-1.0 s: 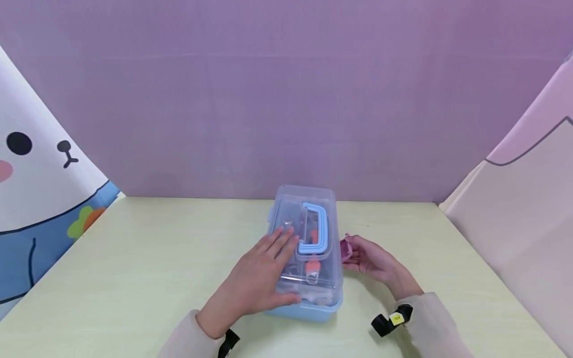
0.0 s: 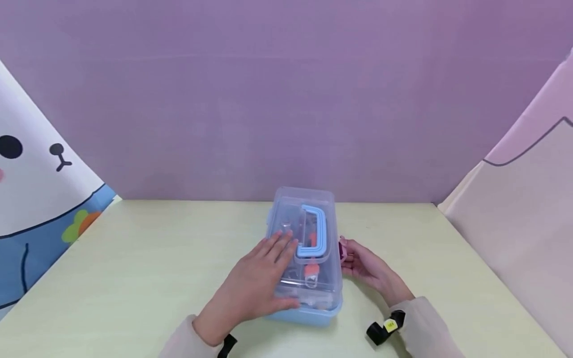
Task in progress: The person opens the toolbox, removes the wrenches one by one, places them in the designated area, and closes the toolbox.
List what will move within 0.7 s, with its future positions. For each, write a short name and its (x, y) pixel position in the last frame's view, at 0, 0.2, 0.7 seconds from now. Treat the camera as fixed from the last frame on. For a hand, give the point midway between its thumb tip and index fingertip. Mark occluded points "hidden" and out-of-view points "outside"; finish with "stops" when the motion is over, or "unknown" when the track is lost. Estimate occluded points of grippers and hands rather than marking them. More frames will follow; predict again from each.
left hand: (297, 273) (301, 276) (334, 291)

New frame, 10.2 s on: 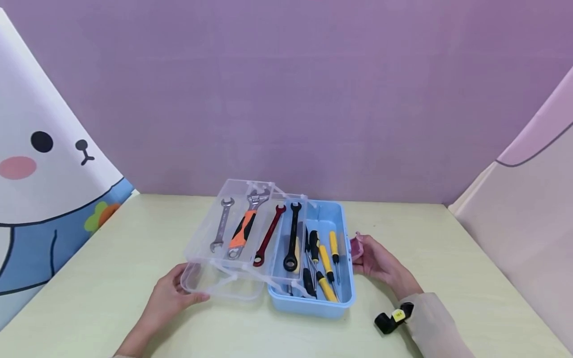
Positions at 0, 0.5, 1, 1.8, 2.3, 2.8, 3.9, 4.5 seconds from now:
right hand: (351, 242) (353, 240) (351, 242) (335, 211) (307, 208) (291, 215) (280, 227) (282, 228)

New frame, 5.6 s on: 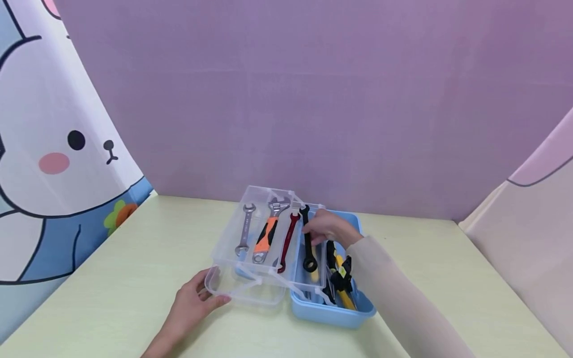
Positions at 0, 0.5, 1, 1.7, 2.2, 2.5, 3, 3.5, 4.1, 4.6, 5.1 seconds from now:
black combination wrench: (307, 238) (308, 234) (319, 228) (339, 231) (362, 233) (375, 237) (393, 247) (396, 256) (394, 264) (392, 270) (391, 273)
right hand: (301, 233) (304, 226) (314, 218) (331, 221) (353, 222) (365, 226) (382, 235) (386, 245) (384, 255) (383, 261) (382, 266)

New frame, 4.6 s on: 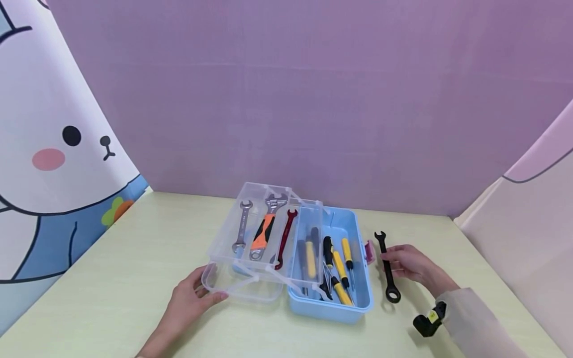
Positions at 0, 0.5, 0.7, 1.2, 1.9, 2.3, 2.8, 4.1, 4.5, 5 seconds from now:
black combination wrench: (387, 266) (386, 269) (387, 271) (385, 274) (390, 276) stops
right hand: (379, 258) (378, 262) (378, 263) (379, 267) (386, 271) (389, 273) (389, 274) (386, 248) (372, 230) (353, 219)

